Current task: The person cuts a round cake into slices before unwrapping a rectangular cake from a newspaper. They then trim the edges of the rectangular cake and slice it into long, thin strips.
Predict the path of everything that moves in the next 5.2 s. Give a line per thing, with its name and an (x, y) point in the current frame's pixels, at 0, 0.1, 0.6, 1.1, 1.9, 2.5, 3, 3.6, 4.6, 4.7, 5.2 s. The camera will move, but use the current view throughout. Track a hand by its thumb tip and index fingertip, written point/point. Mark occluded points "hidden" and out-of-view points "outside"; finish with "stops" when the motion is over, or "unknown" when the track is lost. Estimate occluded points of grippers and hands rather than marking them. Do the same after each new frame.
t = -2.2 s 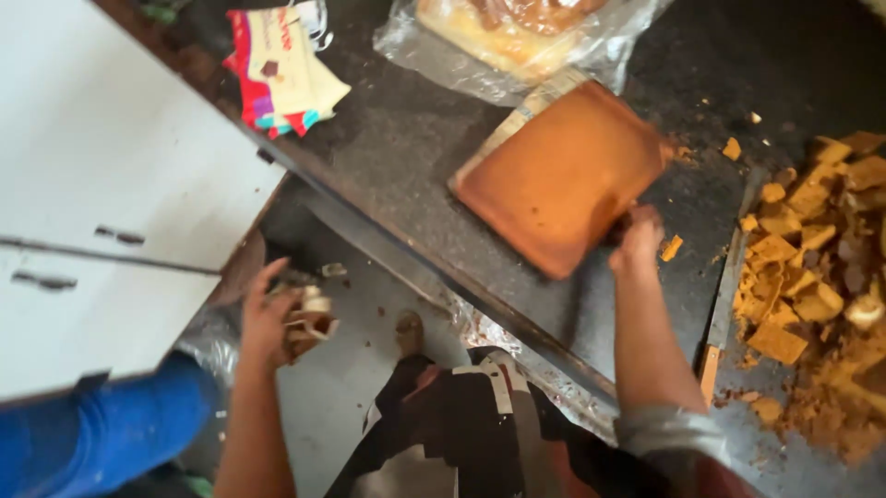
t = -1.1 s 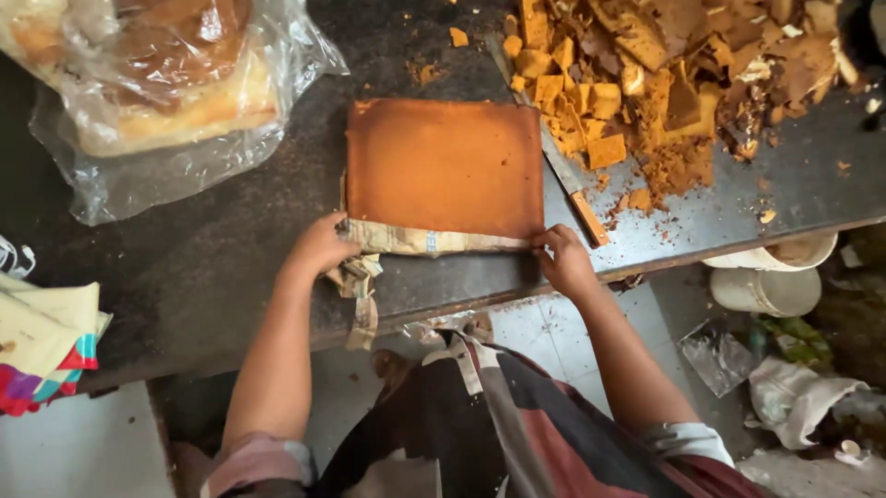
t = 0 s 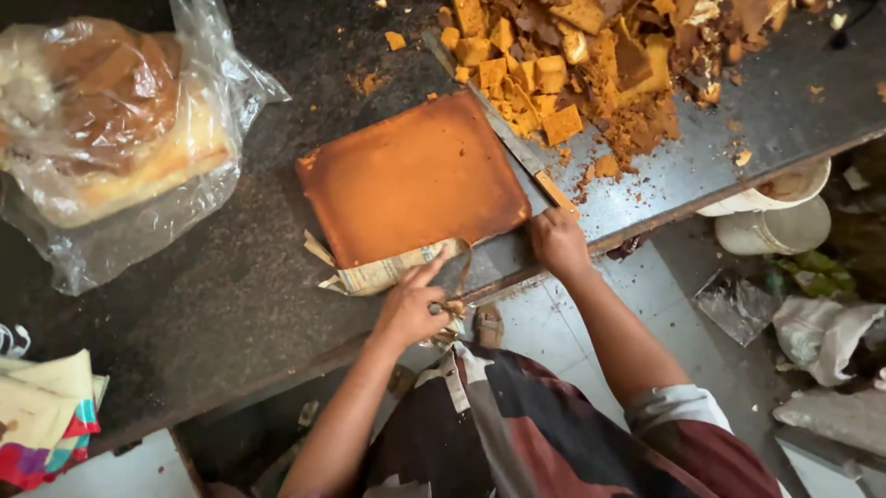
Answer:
rectangular orange-brown cake: (413, 180) (413, 180) (413, 180) (387, 168) (403, 166) stops
crumpled newspaper wrapping: (432, 288) (436, 287) (369, 320) (237, 421) (404, 375) (758, 437) (868, 425) hidden hidden hidden hidden
long knife with wooden handle: (512, 141) (512, 141) (512, 141) (512, 141) (512, 141) (512, 141) (512, 141) (512, 141) (512, 141) (512, 141) (526, 180)
left hand: (443, 311)/(436, 305) (456, 316)/(449, 308) (356, 328)/(352, 317) (187, 441)/(186, 439) (386, 338)/(405, 333) (720, 416)/(739, 411) (856, 392)/(874, 416) outside (870, 434)/(843, 391) (822, 448)/(799, 408) (602, 380)/(568, 354)
right hand: (534, 234)/(536, 235) (520, 264)/(520, 263) (491, 260)/(491, 246) (448, 214)/(455, 202) (419, 377)/(412, 358) (798, 436)/(814, 426) (883, 459)/outside outside (813, 450)/(816, 402) (769, 418)/(764, 373) (569, 256)/(566, 231)

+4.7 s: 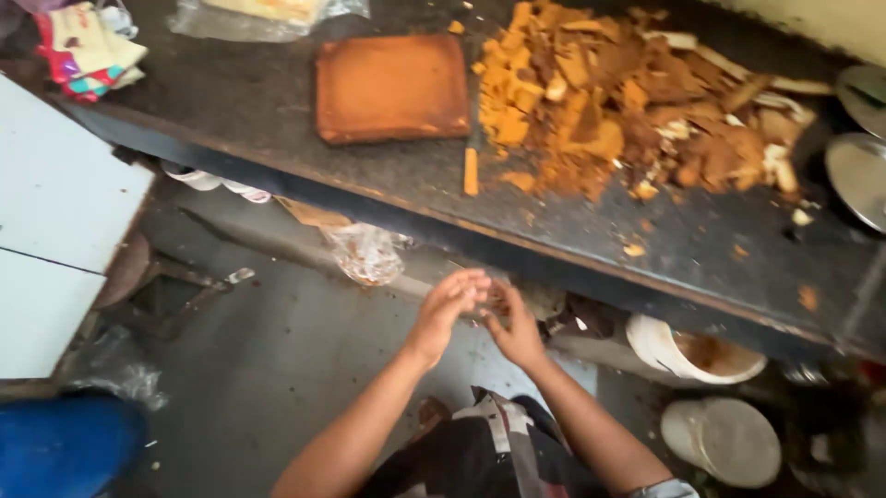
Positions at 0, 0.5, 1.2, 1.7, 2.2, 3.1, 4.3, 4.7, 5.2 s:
rectangular orange-brown cake: (392, 89) (392, 89) (300, 52) (303, 39) (305, 41) (303, 30) (304, 29) (300, 27) (298, 23)
long knife with wooden handle: (472, 127) (362, 45) outside outside (374, 23) (382, 37) (343, 35) (309, 7) (327, 41)
left hand: (470, 294)/(480, 277) (368, 225)/(361, 208) (340, 32)/(316, 22) (389, 100)/(380, 60) (394, 104)/(392, 67) (379, 141)/(379, 89) (371, 119)/(365, 85) (368, 117)/(360, 83) (352, 121)/(344, 87)
right hand: (481, 314)/(493, 278) (411, 158)/(417, 138) (429, 131)/(425, 151) (424, 133)/(423, 160) (425, 158)/(430, 185) (429, 181)/(427, 204) (410, 179)/(414, 206) (384, 157)/(393, 179) (400, 183)/(406, 208)

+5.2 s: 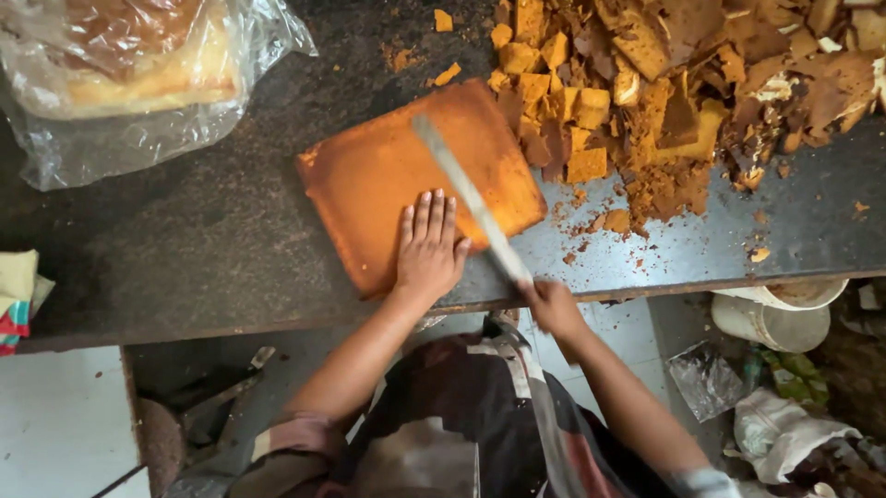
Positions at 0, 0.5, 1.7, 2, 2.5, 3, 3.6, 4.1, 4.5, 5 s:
rectangular orange-brown cake: (421, 185) (411, 187) (396, 187) (399, 184) (389, 184) (392, 178) (395, 194) (390, 199) (416, 208) (386, 200)
long knife with wooden handle: (489, 228) (447, 251) (463, 240) (436, 288) (416, 305) (408, 296) (365, 299) (406, 270) (543, 208) (486, 127)
left hand: (466, 241)/(447, 198) (456, 242)/(435, 199) (407, 258)/(376, 215) (400, 266)/(369, 224) (395, 267)/(364, 223) (368, 265)/(334, 227) (363, 263)/(342, 226) (302, 193)/(264, 155) (339, 181)/(314, 151) (332, 276)/(311, 261)
right hand: (525, 289)/(536, 315) (486, 299)/(502, 316) (488, 306)/(497, 333) (467, 336)/(481, 352) (451, 347)/(465, 370) (437, 345)/(455, 363) (400, 344)/(418, 355) (441, 310)/(455, 322) (525, 280)/(530, 289) (495, 216)/(497, 214)

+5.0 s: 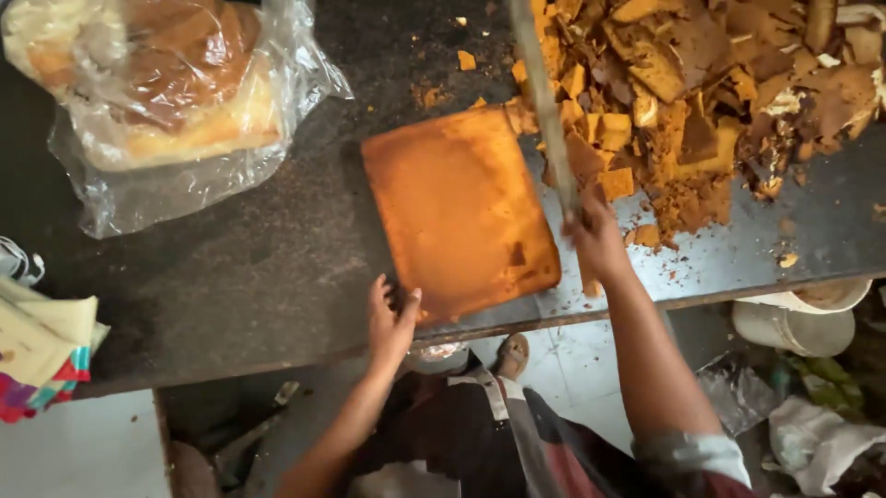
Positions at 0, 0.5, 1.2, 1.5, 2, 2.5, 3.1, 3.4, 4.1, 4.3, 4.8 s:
rectangular orange-brown cake: (461, 214) (477, 210) (482, 201) (479, 205) (476, 208) (475, 200) (476, 196) (477, 198) (477, 199) (483, 199) (499, 192)
long knife with wooden handle: (552, 138) (562, 244) (532, 232) (538, 276) (558, 275) (502, 265) (464, 266) (458, 281) (547, 251) (562, 234) (566, 233)
left hand: (418, 290)/(392, 278) (512, 254)/(484, 211) (522, 243)/(500, 199) (518, 245)/(496, 203) (503, 251)/(471, 209) (495, 263)/(464, 221) (496, 264)/(467, 222) (497, 268)/(471, 224) (424, 244)/(408, 229) (439, 241)/(410, 230) (515, 261)/(487, 221)
right hand: (567, 221)/(568, 219) (588, 305)/(591, 278) (563, 294)/(565, 266) (565, 326)/(564, 296) (575, 339)/(578, 313) (537, 324)/(536, 299) (513, 330)/(509, 303) (509, 335)/(503, 309) (585, 306)/(578, 278) (591, 301)/(589, 274) (597, 296)/(601, 273)

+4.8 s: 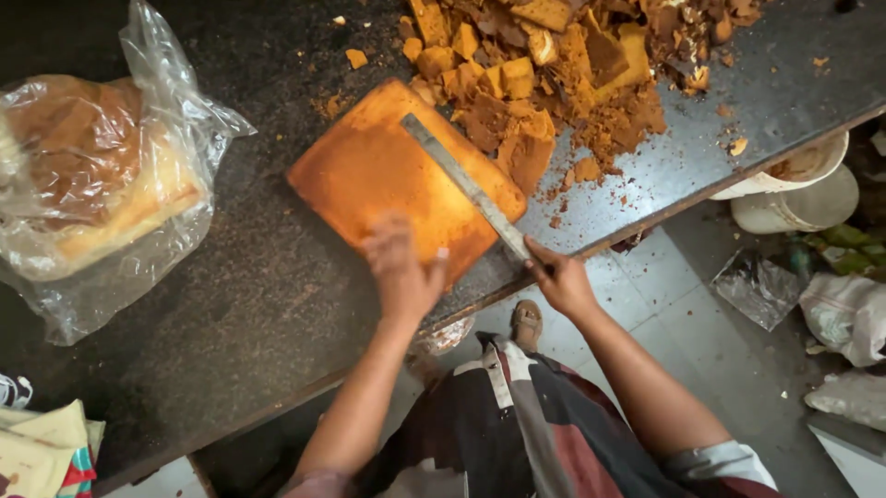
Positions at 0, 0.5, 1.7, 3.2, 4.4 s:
long knife with wooden handle: (489, 210) (450, 228) (473, 288) (481, 253) (436, 294)
left hand: (440, 252)/(403, 221) (473, 258)/(458, 219) (456, 253)/(436, 218) (416, 264)/(377, 239) (378, 271)/(356, 261)
right hand: (534, 264)/(533, 240) (505, 278)/(501, 254) (526, 330)/(520, 304) (520, 315)/(519, 290) (492, 343)/(482, 315)

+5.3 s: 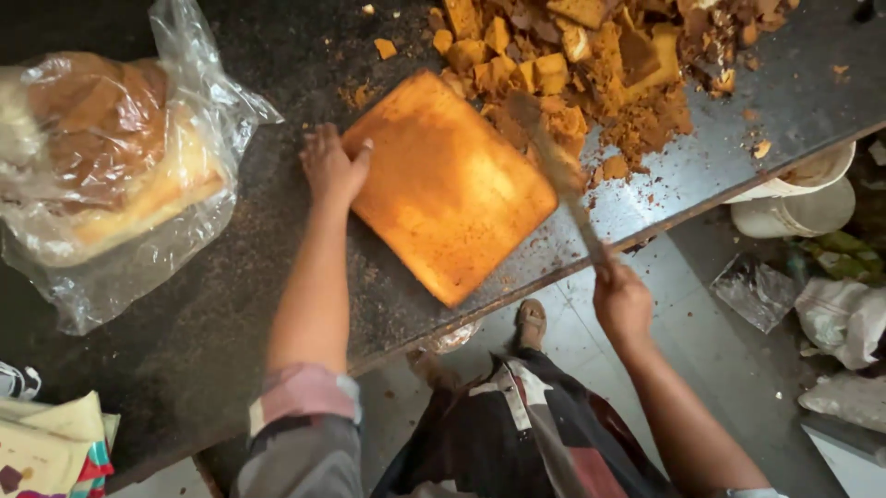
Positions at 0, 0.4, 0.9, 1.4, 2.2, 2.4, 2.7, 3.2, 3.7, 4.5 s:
rectangular orange-brown cake: (446, 187) (453, 206) (458, 195) (461, 196) (459, 206) (457, 207) (456, 204) (459, 200) (445, 204) (449, 197)
long knife with wooden handle: (573, 202) (537, 129) (532, 204) (509, 206) (501, 258) (497, 263) (467, 248) (457, 253) (452, 284) (414, 280)
left hand: (372, 149)/(329, 127) (384, 233)/(348, 232) (455, 261)/(410, 228) (492, 231)/(468, 189) (487, 234)/(465, 195) (485, 235)/(464, 195) (484, 236)/(460, 196) (472, 249)/(450, 211) (460, 257)/(436, 218) (452, 263)/(426, 224)
right hand: (597, 272)/(603, 247) (553, 206)/(560, 203) (550, 249)/(559, 269) (539, 262)/(549, 278) (523, 293)/(536, 306) (523, 303)/(540, 315) (500, 294)/(517, 304) (491, 300)/(510, 307) (490, 324)/(505, 328) (465, 321)/(482, 325)

